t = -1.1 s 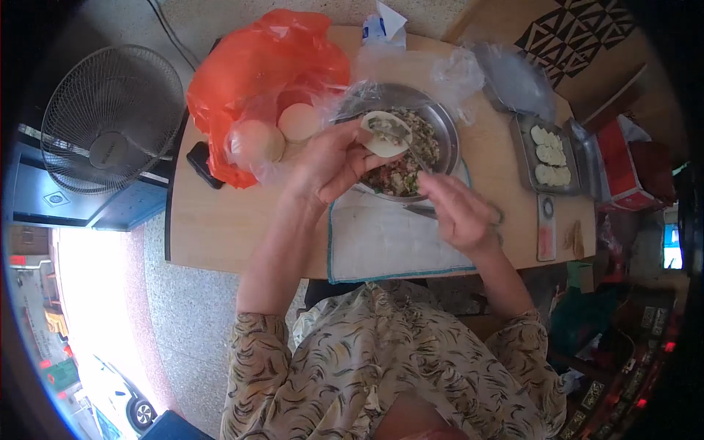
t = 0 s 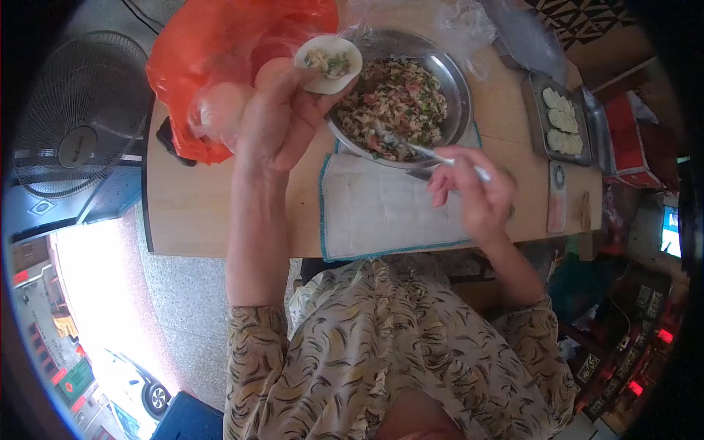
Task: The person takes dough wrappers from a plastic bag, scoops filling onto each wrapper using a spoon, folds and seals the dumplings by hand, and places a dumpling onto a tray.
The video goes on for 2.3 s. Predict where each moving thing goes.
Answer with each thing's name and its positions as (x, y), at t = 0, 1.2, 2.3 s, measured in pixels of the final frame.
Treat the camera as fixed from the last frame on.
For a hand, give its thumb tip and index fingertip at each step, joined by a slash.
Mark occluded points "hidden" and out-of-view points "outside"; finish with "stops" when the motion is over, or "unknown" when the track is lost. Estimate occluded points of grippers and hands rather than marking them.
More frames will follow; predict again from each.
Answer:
round dough wrapper with filling: (328, 64) (366, 82) (375, 86)
metal spoon: (431, 154) (425, 100) (429, 98)
left hand: (309, 68)/(332, 57) (343, 87)/(370, 63) (356, 83)/(379, 68)
right hand: (462, 161)/(441, 152) (468, 149)/(454, 121) (454, 140)/(448, 114)

